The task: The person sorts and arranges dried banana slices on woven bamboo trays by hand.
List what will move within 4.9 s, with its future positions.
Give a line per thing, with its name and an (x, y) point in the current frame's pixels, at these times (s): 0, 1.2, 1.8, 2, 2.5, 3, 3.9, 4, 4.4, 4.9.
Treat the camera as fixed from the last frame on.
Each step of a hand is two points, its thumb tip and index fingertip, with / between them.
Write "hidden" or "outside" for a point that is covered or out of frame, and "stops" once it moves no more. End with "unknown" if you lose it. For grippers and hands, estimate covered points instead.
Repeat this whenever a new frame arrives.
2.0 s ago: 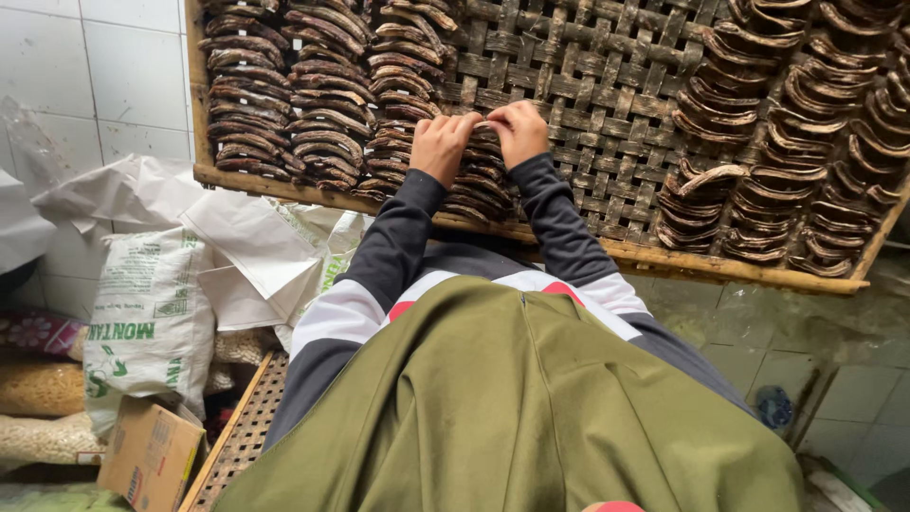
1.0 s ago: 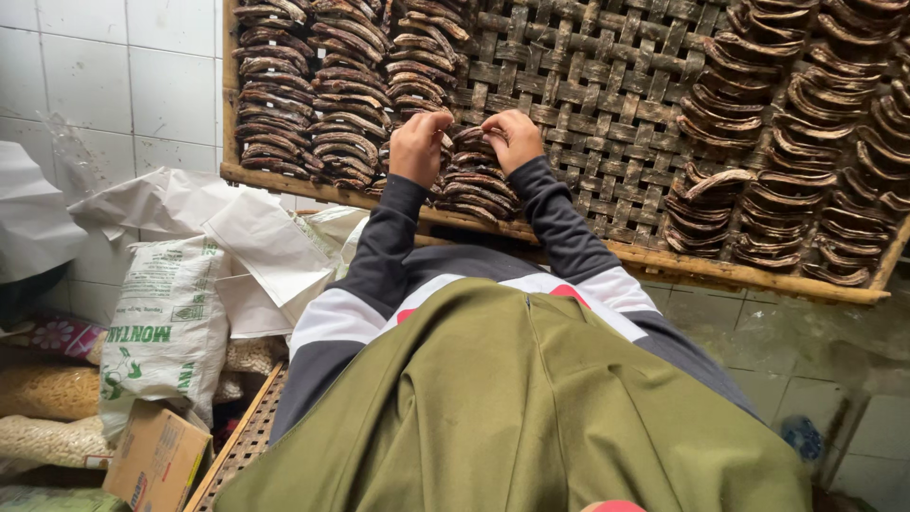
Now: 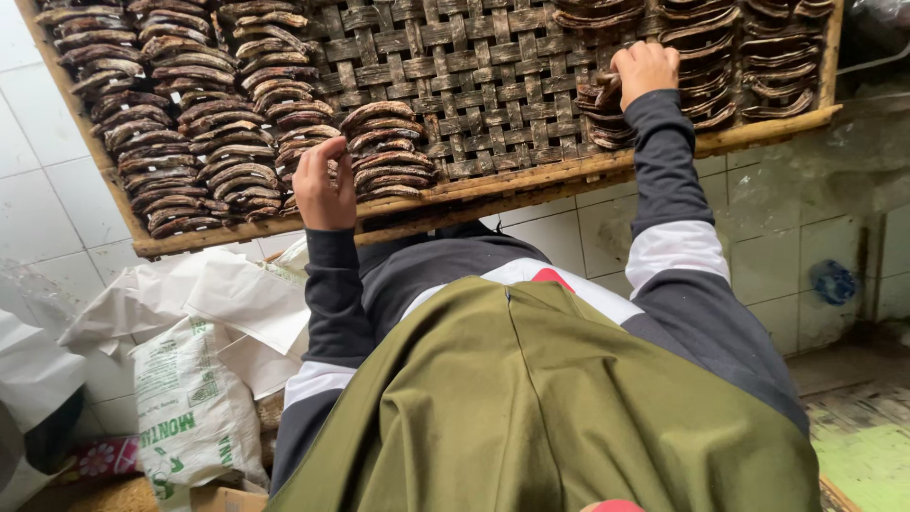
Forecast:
bunch of dried banana slices: (614, 108) (601, 131) (410, 110) (361, 115) (333, 122) (263, 168) (300, 162) (303, 152) (302, 140) (268, 153)
left hand: (343, 156)/(339, 142) (330, 142)/(323, 125) (424, 134)/(415, 108) (364, 121)/(370, 101) (355, 119)/(353, 102) (253, 150)/(254, 145) (302, 150)/(297, 142) (310, 142)/(308, 135) (315, 120)/(314, 114) (270, 127)/(267, 121)
right hand: (629, 74)/(621, 70) (604, 154)/(616, 125) (422, 137)/(420, 106) (396, 141)/(383, 110) (357, 97)/(359, 74) (417, 47)/(417, 42) (387, 96)/(369, 90) (380, 97)/(364, 83) (351, 45)/(348, 42) (339, 79)/(336, 54)

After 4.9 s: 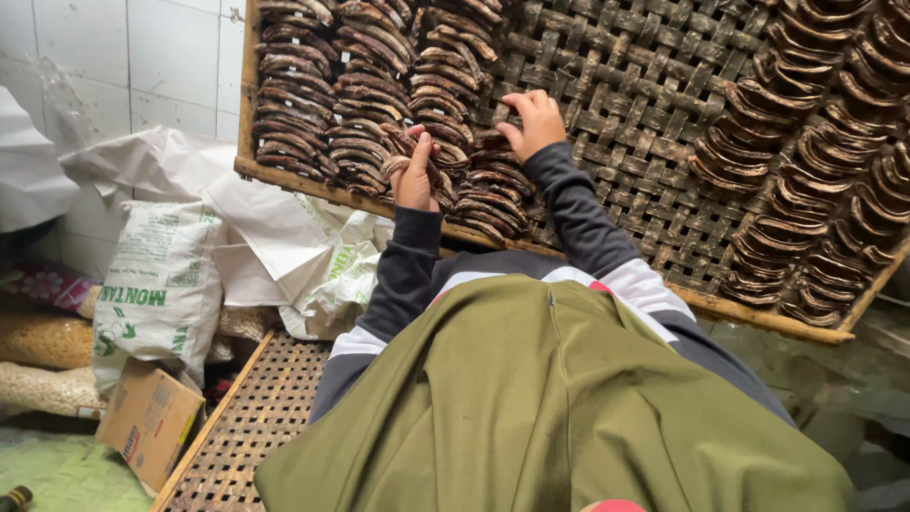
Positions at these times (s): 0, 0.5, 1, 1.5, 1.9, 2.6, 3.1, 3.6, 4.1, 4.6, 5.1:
bunch of dried banana slices: (408, 156) (431, 146) (437, 127) (442, 127) (436, 127) (451, 131) (453, 116) (489, 76) (473, 63) (461, 37) hidden
left hand: (421, 136)/(420, 128) (454, 139)/(445, 121) (461, 121)/(450, 103) (462, 127)/(452, 102) (458, 116)/(458, 105) (459, 114)/(455, 115) (448, 103)/(455, 89) (502, 95)/(496, 72) (485, 62)/(477, 40) (467, 36)/(450, 8) (503, 41)/(494, 16)
right hand: (498, 124)/(507, 103) (507, 132)/(504, 127) (497, 134)/(495, 116) (510, 122)/(515, 111) (540, 87)/(537, 82) (504, 112)/(506, 95) (516, 98)/(515, 93) (519, 100)/(524, 71) (523, 92)/(521, 82) (532, 100)/(524, 99) (539, 76)/(540, 60)

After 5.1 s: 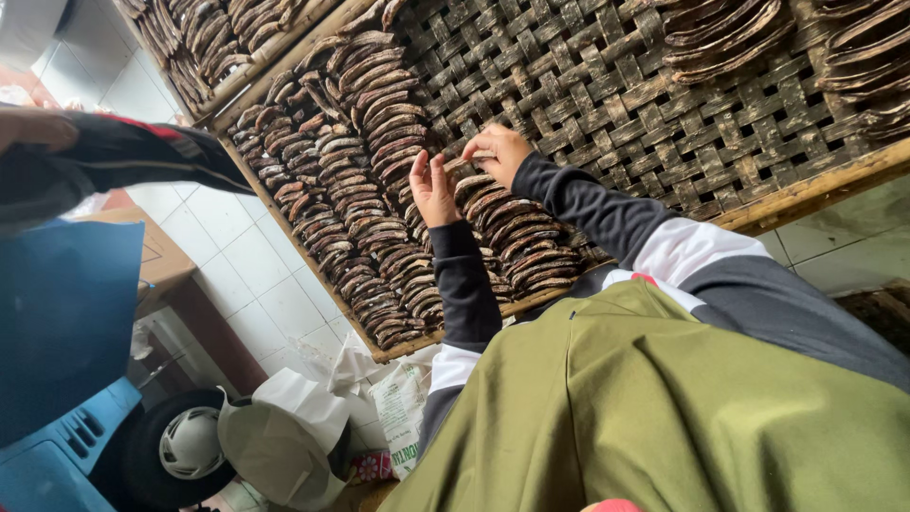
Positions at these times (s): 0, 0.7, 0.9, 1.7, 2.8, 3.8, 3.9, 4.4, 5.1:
bunch of dried banana slices: (725, 51) (725, 51) (719, 45) (704, 61) (490, 182) (434, 199) (429, 193) (411, 200) (427, 171)
left hand: (439, 164)/(423, 153) (460, 182)/(452, 170) (462, 180)/(453, 170) (534, 200)/(524, 187) (491, 182)/(491, 171) (424, 196)/(419, 194) (426, 190)/(421, 188) (415, 188)/(405, 182) (464, 177)/(446, 170)
right hand: (476, 165)/(467, 155) (568, 109)/(561, 102) (707, 52)/(695, 17) (699, 89)/(721, 58) (500, 182)/(498, 166) (453, 190)/(445, 171) (451, 196)/(440, 173) (486, 132)/(481, 134) (501, 151)/(502, 133)

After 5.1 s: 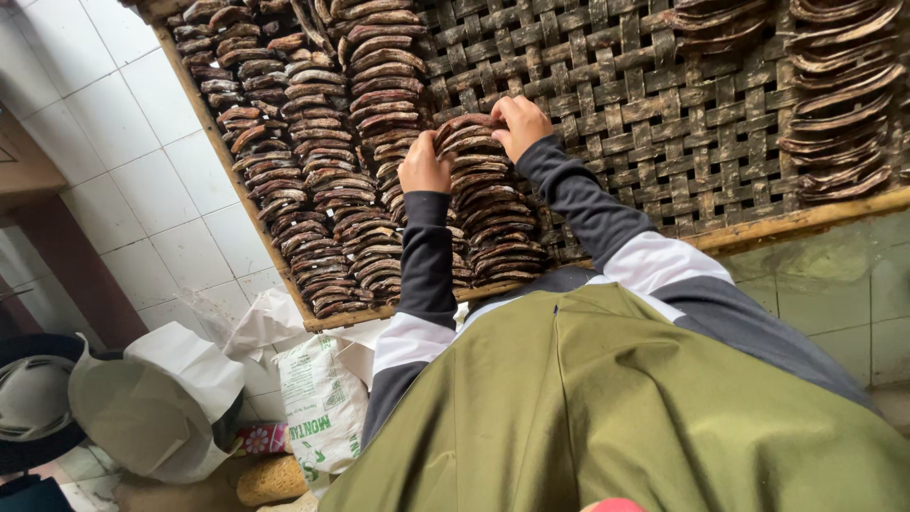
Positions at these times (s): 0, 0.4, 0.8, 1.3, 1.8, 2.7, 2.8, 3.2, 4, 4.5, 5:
bunch of dried banana slices: (417, 134) (431, 118) (465, 113) (474, 124) (474, 124) (474, 124) (474, 124) (474, 124) (474, 124) hidden hidden
bunch of dried banana slices: (718, 27) (718, 27) (718, 27) (717, 2) (708, 3) (702, 26) (702, 24) (648, 124) (467, 204) (442, 186) (442, 164)
left hand: (451, 151)/(433, 139) (434, 115)/(422, 107) (439, 114)/(430, 107) (443, 125)/(434, 112) (451, 199)/(445, 189) (472, 218)/(468, 208) (474, 219)/(470, 208) (559, 213)/(542, 184) (486, 192)/(485, 183) (463, 182)/(453, 173) (452, 158)/(446, 147)
right hand: (493, 134)/(500, 115) (472, 134)/(472, 116) (491, 100)/(492, 95) outside outside (729, 48)/(726, 9) (726, 62)/(722, 17) (638, 133)/(644, 134) (544, 172)/(529, 160) (477, 89)/(466, 88) (488, 120)/(486, 117)

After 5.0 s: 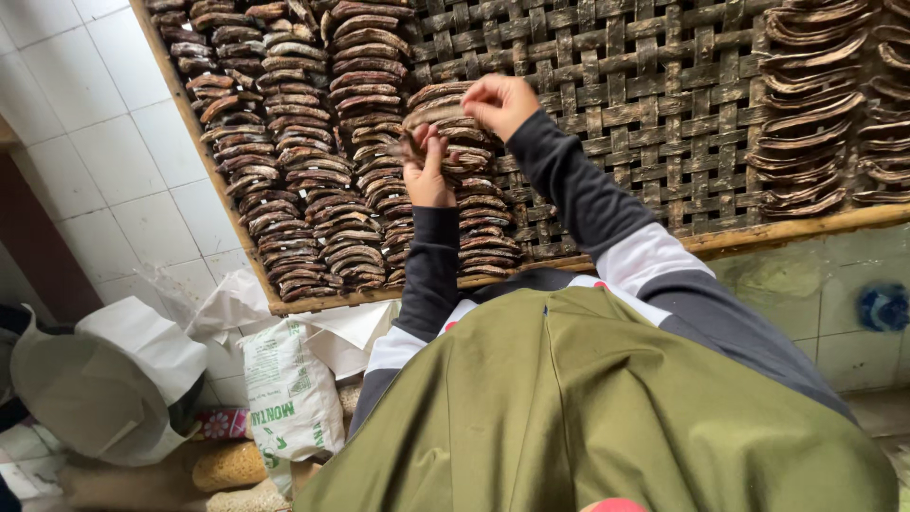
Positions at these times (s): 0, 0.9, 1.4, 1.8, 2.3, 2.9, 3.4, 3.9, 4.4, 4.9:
bunch of dried banana slices: (419, 149) (429, 136) (415, 148) (424, 151) (499, 174) (635, 208) (635, 171) (634, 129) (634, 119) (643, 120)
large bunch of dried banana slices: (899, 112) (899, 112) (899, 112) (899, 112) (899, 112) (899, 112) (899, 112) outside outside outside
left hand: (430, 144)/(425, 133) (428, 138)/(417, 130) (419, 155)/(399, 136) (427, 158)/(409, 141) (504, 176)/(494, 159) (620, 202)/(616, 182) (652, 178)/(643, 164) (648, 130)/(637, 123) (649, 122)/(638, 116) (659, 120)/(648, 112)
right hand: (468, 107)/(466, 104) (451, 131)/(443, 115) (451, 50)/(448, 45) (454, 54)/(457, 50) (534, 199)/(533, 178) (674, 216)/(672, 203) outside outside outside outside

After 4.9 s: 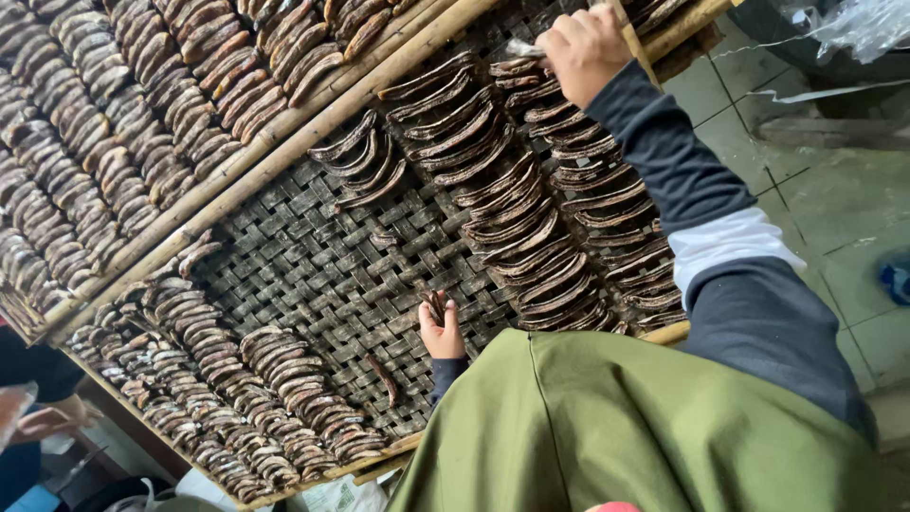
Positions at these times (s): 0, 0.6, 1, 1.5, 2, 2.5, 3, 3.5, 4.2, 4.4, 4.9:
bunch of dried banana slices: (435, 307) (437, 311) (440, 311) (435, 319) (437, 327) (438, 333) (441, 340) (446, 337) (433, 338) stops
large bunch of dried banana slices: (533, 68) (542, 99) (561, 139) (588, 187) (612, 222) (645, 269) (655, 294) (662, 299) (647, 257) (676, 251) (485, 294)
left hand: (448, 302)/(441, 295) (450, 308)/(441, 300) (454, 308)/(445, 301) (452, 314)/(444, 306) (451, 321)/(443, 314) (454, 328)/(446, 320) (461, 334)/(452, 326) (464, 335)/(456, 326) (450, 335)/(442, 328) stops
right hand: (549, 48)/(553, 50) (569, 103)/(555, 87) (587, 131)/(571, 121) (616, 188)/(596, 162) (629, 241)/(610, 211) (659, 280)/(630, 262) (668, 304)/(646, 284) (668, 326)/(645, 300) (664, 283)/(670, 265) (662, 274)/(658, 264) (595, 262)/(595, 243)

